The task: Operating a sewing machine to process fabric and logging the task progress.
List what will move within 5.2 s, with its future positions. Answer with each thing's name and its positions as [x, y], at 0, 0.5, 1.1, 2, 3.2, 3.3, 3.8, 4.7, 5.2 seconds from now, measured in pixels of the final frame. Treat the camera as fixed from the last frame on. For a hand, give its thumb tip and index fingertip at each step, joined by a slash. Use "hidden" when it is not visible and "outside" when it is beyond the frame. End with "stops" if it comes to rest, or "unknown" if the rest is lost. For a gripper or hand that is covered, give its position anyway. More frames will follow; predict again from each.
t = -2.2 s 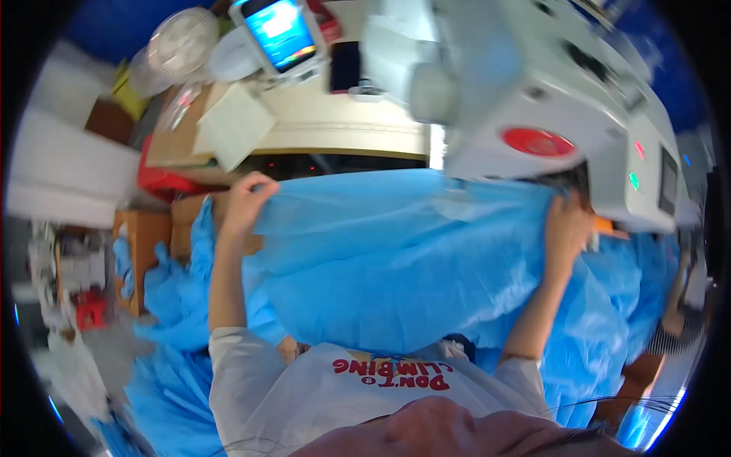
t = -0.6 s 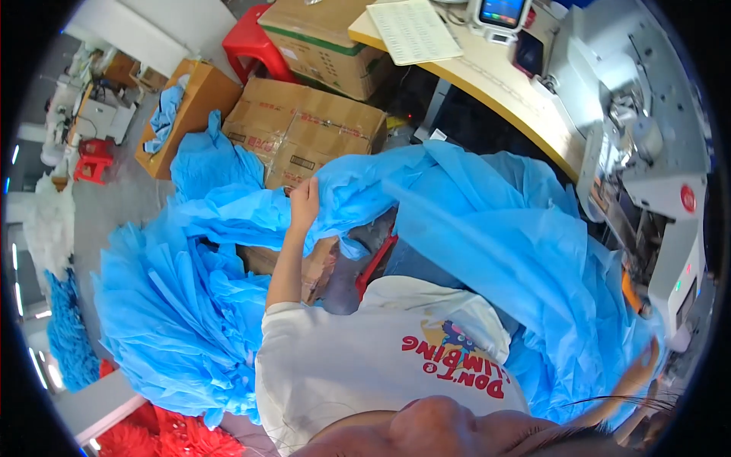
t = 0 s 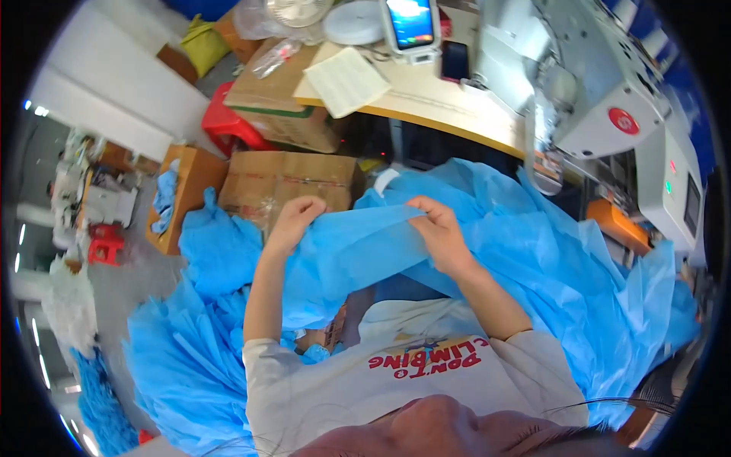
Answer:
blue non-woven gown: [337, 257] [493, 243] [471, 224] [465, 234] [511, 213] [508, 217] [480, 228] [485, 242] [512, 228]
left hand: [315, 195]/[322, 203] [453, 197]/[463, 188] [398, 159]/[402, 158] [296, 204]/[294, 209] [395, 133]/[381, 140] [377, 151]/[372, 150] [291, 202]/[294, 200] [312, 149]/[315, 148] [367, 145]/[356, 152]
right hand: [409, 217]/[403, 213] [567, 229]/[575, 221] [557, 188]/[557, 191] [564, 194]/[576, 186] [612, 206]/[620, 206] [608, 202]/[618, 202] [590, 201]/[601, 194] [600, 244]/[600, 232] [618, 216]/[622, 223]

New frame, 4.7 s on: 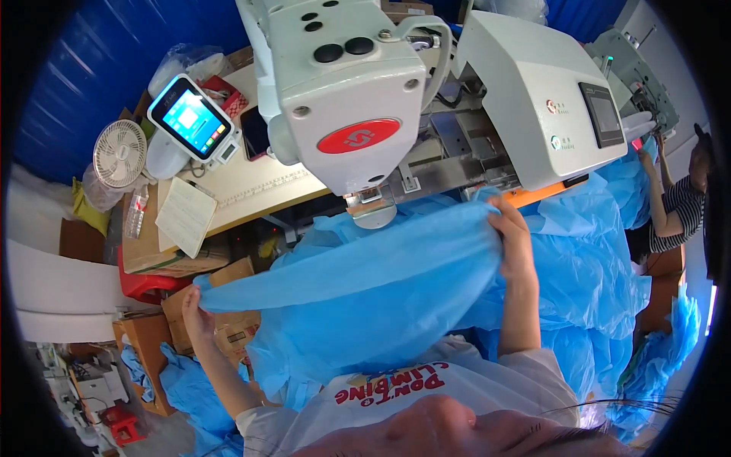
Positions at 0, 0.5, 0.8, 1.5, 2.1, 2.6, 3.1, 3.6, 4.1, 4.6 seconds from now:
blue non-woven gown: [365, 297] [366, 288] [357, 282] [334, 303] [353, 302] [351, 290] [349, 285] [352, 288] [397, 281] [397, 270]
blue non-woven gown: [192, 388] [192, 388] [192, 388] [192, 388] [192, 388] [192, 388] [192, 388] [205, 390] [244, 368] [250, 340]
left hand: [198, 293]/[200, 289] [223, 277]/[220, 287] [225, 269]/[225, 272] [207, 339]/[208, 341] [220, 272]/[223, 269] [235, 257]/[229, 273] [228, 327]/[229, 330] [228, 394]/[224, 403] [247, 356]/[237, 348] [258, 337]/[250, 339]
right hand: [487, 222]/[482, 206] [499, 167]/[508, 168] [484, 154]/[494, 155] [388, 210]/[407, 180] [487, 222]/[484, 219] [494, 172]/[508, 167] [507, 149]/[515, 149] [505, 192]/[508, 190] [562, 219]/[562, 210] [519, 247]/[512, 239]

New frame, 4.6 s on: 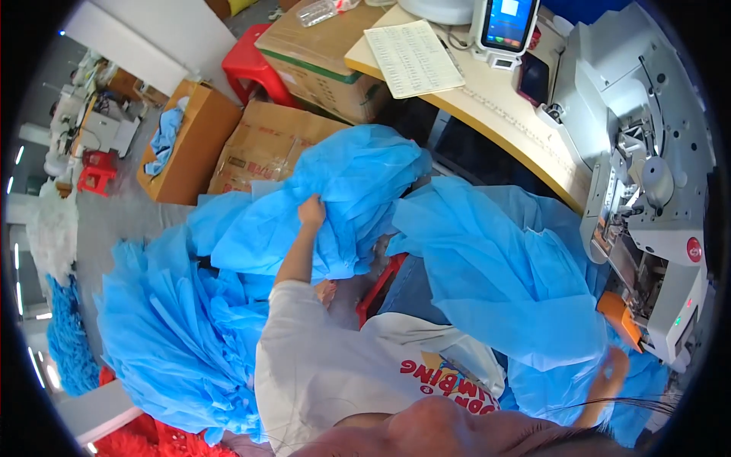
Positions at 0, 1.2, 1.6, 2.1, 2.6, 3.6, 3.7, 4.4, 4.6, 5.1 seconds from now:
blue non-woven gown: [514, 280] [595, 395] stops
blue non-woven gown: [331, 206] [449, 313] [573, 371] [605, 360] [607, 367] [585, 278] [582, 276] [573, 289] [612, 318] [642, 312]
left hand: [323, 205]/[313, 200] [319, 269]/[312, 231] [507, 286]/[509, 276] [490, 263]/[489, 259] [436, 226]/[441, 220] [323, 193]/[328, 190] [319, 207]/[325, 203] [347, 159]/[349, 160] [347, 144]/[352, 148] [435, 150]/[416, 156]
right hand: [600, 352]/[603, 343] [477, 246]/[464, 237] [531, 311]/[556, 280] [556, 300]/[567, 278] [564, 344]/[560, 336] [605, 269]/[601, 273] [612, 268]/[606, 274] [596, 281]/[600, 282] [608, 305]/[607, 304] [626, 294]/[631, 295]

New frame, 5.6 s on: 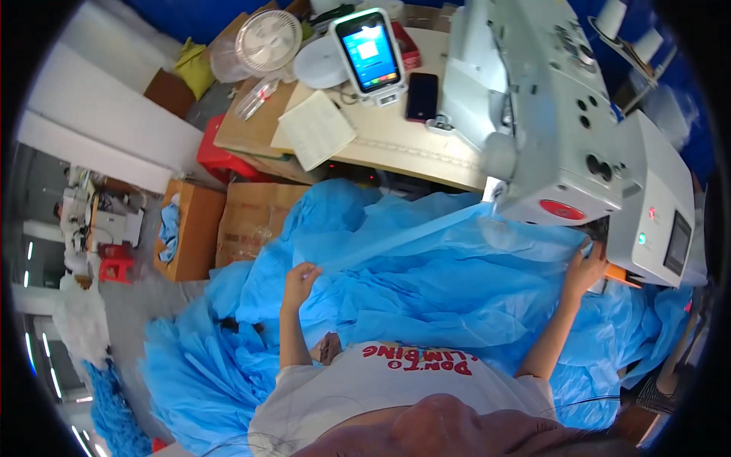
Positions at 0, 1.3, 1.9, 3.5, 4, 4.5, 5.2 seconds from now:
blue non-woven gown: [434, 274] [427, 283] [466, 264] [439, 274] [460, 261] [445, 265] [459, 288]
blue non-woven gown: [320, 211] [320, 211] hidden hidden hidden [300, 264] [307, 244]
left hand: [317, 272]/[314, 266] [301, 227]/[305, 226] [335, 192]/[335, 195] [317, 214]/[316, 214] [353, 194]/[348, 196] [341, 291]/[337, 282] [254, 240]/[267, 237]
right hand: [585, 242]/[592, 240] [553, 263]/[554, 264] [584, 236]/[585, 242] [559, 252]/[556, 254] [585, 235]/[587, 240] [598, 251]/[595, 251] [593, 343]/[603, 331]

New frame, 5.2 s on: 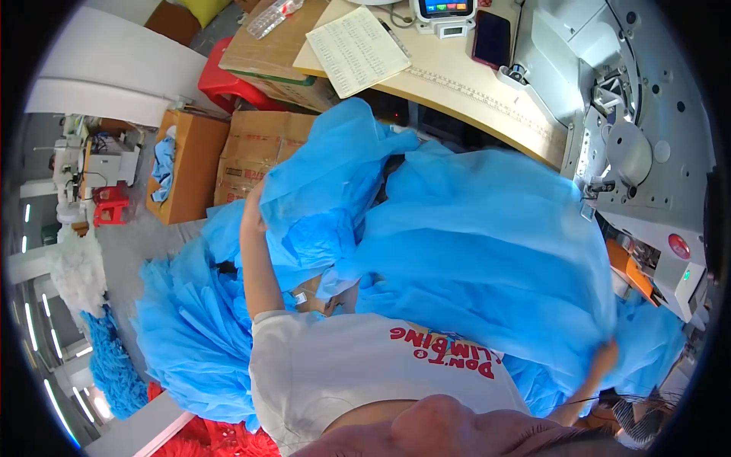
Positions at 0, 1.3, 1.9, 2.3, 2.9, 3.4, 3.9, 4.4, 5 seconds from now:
blue non-woven gown: [485, 257] [613, 364] stops
blue non-woven gown: [326, 189] [458, 254] [475, 250] [463, 224] [473, 238] [478, 254] [501, 247] [498, 252] [472, 244]
left hand: [263, 182]/[279, 178] [434, 187]/[442, 177] [404, 180]/[408, 178] [399, 137]/[398, 131] [308, 190]/[315, 189] [354, 151]/[358, 150] [405, 149]/[387, 158] [382, 166]/[380, 165] [310, 184]/[315, 180]
right hand: [601, 345]/[612, 336] [540, 257]/[549, 249] [581, 235]/[582, 236] [572, 230]/[565, 233] [591, 239]/[597, 235] [594, 275]/[601, 270] [617, 246]/[620, 250] [625, 249]/[640, 249] [577, 225]/[589, 221]

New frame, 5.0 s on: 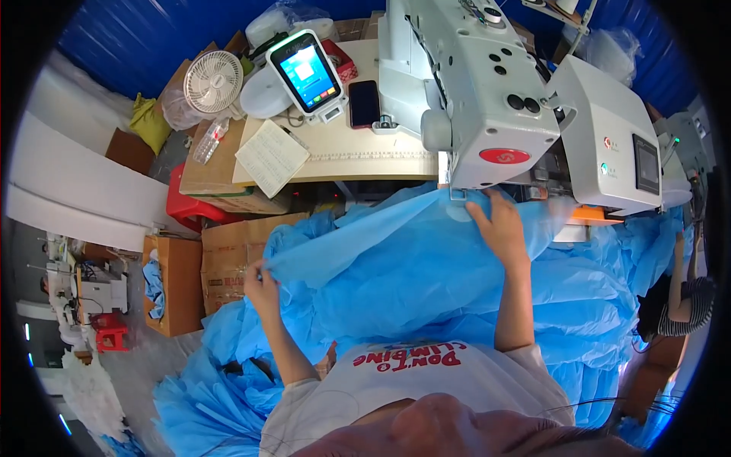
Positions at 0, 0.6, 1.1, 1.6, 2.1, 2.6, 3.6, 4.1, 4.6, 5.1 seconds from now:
blue non-woven gown: [400, 268] [419, 274] [433, 258] [432, 262] [402, 267] [417, 278] [438, 262] [425, 266] [467, 279] [445, 268]
blue non-woven gown: hidden hidden hidden hidden hidden hidden [280, 276] [280, 294] [288, 283] [275, 291]
left hand: [267, 268]/[270, 264] [313, 223]/[315, 220] [336, 220]/[325, 231] [319, 260]/[315, 257] [260, 272]/[259, 264] [297, 248]/[300, 243] [332, 258]/[329, 261] [320, 272]/[318, 272] [284, 261]/[291, 268] [298, 300]/[299, 303]
right hand: [476, 209]/[489, 200] [540, 239]/[536, 232] [545, 207]/[550, 212] [556, 194]/[560, 196] [499, 199]/[510, 190] [521, 242]/[525, 242] [550, 199]/[556, 196] [569, 225]/[573, 221] [606, 298]/[611, 278] [310, 301]/[303, 272]

